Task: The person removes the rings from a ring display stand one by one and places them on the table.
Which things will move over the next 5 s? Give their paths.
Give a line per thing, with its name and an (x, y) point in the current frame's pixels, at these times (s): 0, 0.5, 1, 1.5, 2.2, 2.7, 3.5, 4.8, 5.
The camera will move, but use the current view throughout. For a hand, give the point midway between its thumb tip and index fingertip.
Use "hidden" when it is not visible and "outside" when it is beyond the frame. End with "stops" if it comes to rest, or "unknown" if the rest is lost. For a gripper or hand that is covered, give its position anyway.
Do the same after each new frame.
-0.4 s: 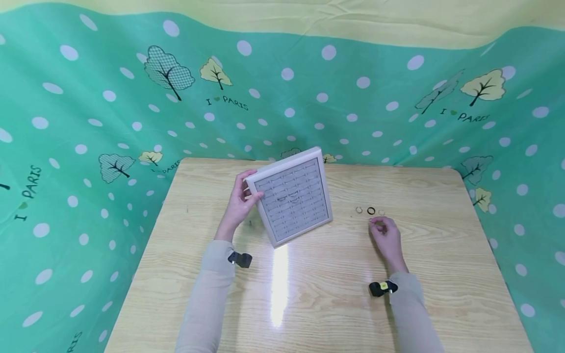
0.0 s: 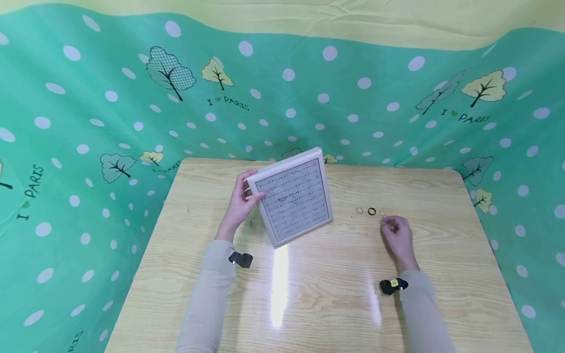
thin gold ring: (382, 220) (392, 216) stops
right hand: (383, 224) (392, 219) (392, 217) (392, 218) (373, 213) (357, 210) (340, 204) (309, 200) (304, 200)

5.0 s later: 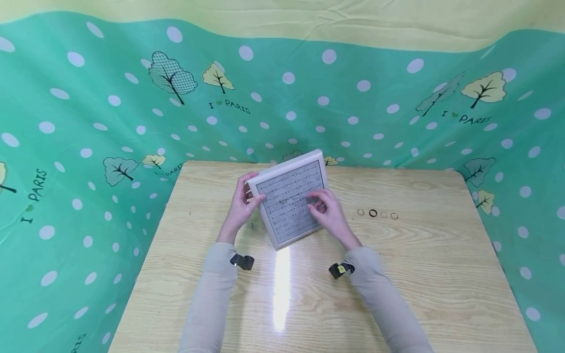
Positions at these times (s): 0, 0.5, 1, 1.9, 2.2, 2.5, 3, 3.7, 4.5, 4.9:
thin silver ring: (294, 197) (294, 197) (294, 197) (294, 198) (295, 198) (296, 198) (298, 203) (305, 207) (318, 208) (325, 213)
right hand: (305, 202) (297, 200) (293, 200) (293, 199) (293, 199) (294, 202) (296, 207) (303, 212) (316, 213) (323, 216)

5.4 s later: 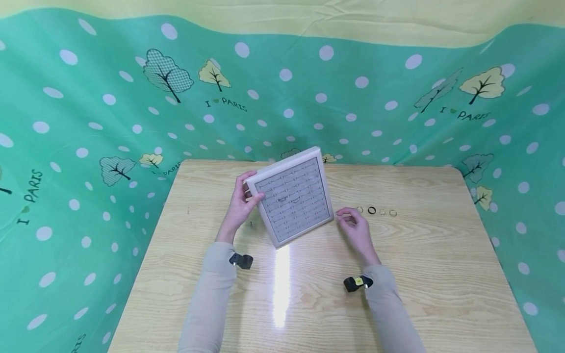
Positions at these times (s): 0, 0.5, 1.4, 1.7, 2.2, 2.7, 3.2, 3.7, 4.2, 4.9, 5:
thin silver ring: (336, 215) (349, 217) (358, 219) (359, 219) (359, 220) (359, 220) hidden hidden hidden hidden hidden
right hand: (337, 217) (348, 218) (358, 221) (359, 222) (359, 223) (359, 221) (357, 216) (350, 212) (341, 209) (330, 208) (328, 208)

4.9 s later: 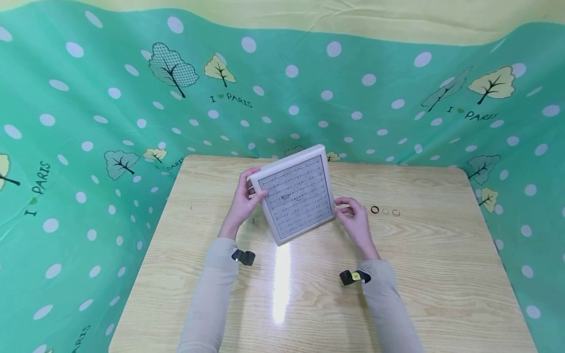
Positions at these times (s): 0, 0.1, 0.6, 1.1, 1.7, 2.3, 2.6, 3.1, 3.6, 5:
shiny silver band ring: (298, 198) (298, 198) (298, 198) (298, 198) (298, 198) (297, 200) (297, 200) (298, 200) (302, 203) (335, 214)
right hand: (334, 207) (332, 206) (323, 205) (308, 202) (298, 200) (295, 201) (295, 202) (295, 205) (299, 206) (333, 216)

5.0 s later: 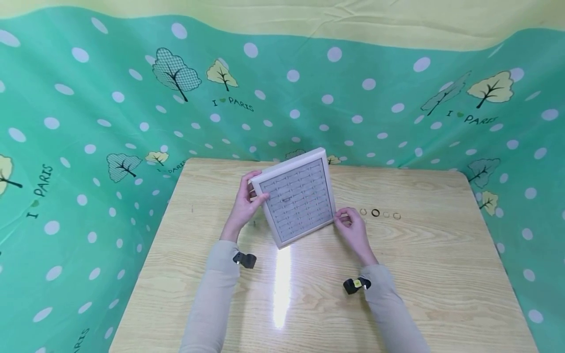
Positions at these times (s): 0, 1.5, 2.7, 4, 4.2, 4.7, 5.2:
shiny silver band ring: (335, 217) (370, 223) (377, 224) hidden hidden (377, 225) (377, 225)
right hand: (334, 219) (369, 225) (376, 227) (359, 226) (351, 223) (335, 212) (322, 208)

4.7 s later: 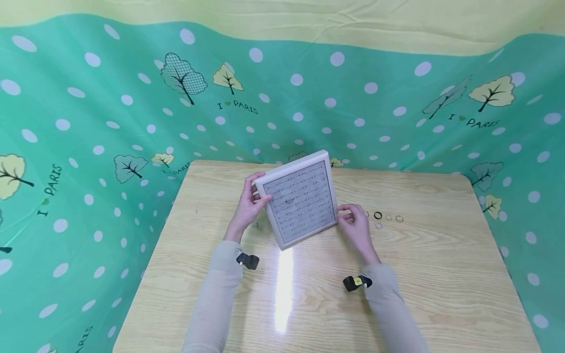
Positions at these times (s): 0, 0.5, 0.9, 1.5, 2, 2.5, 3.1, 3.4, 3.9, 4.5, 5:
dark metal ring: (290, 201) (290, 201) (290, 201) (290, 201) (290, 201) (289, 203) (290, 203) (293, 205) (301, 211) (314, 224) (330, 225)
right hand: (337, 214) (325, 209) (315, 209) (295, 204) (288, 204) (285, 205) (287, 207) (289, 209) (297, 213) (311, 226) (328, 226)

